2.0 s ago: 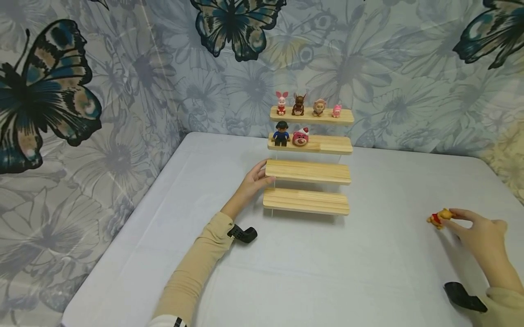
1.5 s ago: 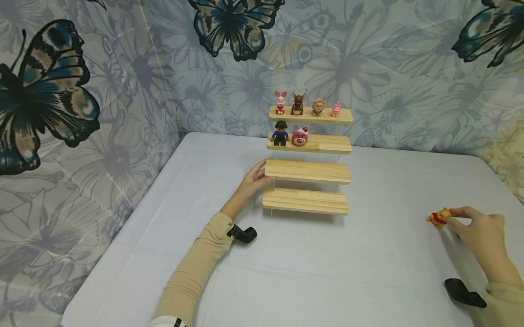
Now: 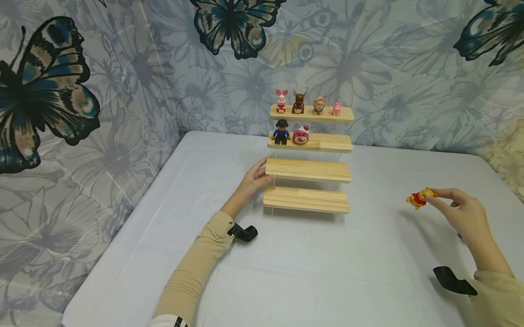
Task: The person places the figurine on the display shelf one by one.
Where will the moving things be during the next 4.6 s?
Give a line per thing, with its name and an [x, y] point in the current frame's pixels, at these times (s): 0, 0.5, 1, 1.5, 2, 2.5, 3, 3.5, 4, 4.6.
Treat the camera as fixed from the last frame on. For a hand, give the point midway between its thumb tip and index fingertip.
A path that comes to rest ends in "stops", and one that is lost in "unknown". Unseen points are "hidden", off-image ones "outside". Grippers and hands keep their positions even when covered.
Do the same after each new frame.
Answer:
yellow Winnie the Pooh figurine: [420, 198] [413, 186] [399, 171] [383, 158] [370, 143] [345, 134] [332, 133] [322, 133] stops
right hand: [438, 194] [432, 180] [416, 165] [400, 152] [384, 135] [358, 124] [345, 123] [334, 122] stops

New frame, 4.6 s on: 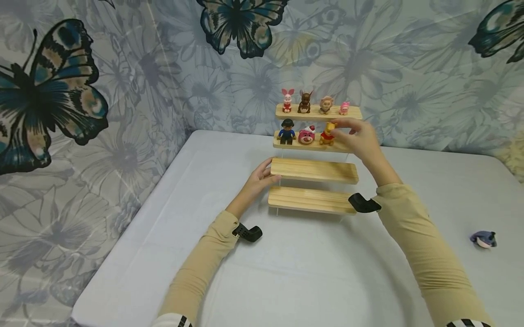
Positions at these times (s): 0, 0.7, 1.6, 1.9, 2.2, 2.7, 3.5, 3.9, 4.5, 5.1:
right hand: [339, 124] [347, 130] [366, 153] [376, 160] [392, 170] [418, 187] [490, 214] [503, 224] stops

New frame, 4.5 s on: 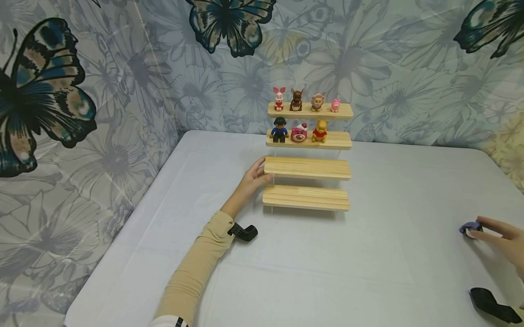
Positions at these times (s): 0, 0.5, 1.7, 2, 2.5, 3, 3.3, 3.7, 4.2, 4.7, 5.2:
blue Eeyore donkey figurine: [472, 229] [470, 228] [441, 205] [433, 199] [408, 186] [392, 175] [384, 166] [375, 159] [363, 143] [348, 136] [339, 135]

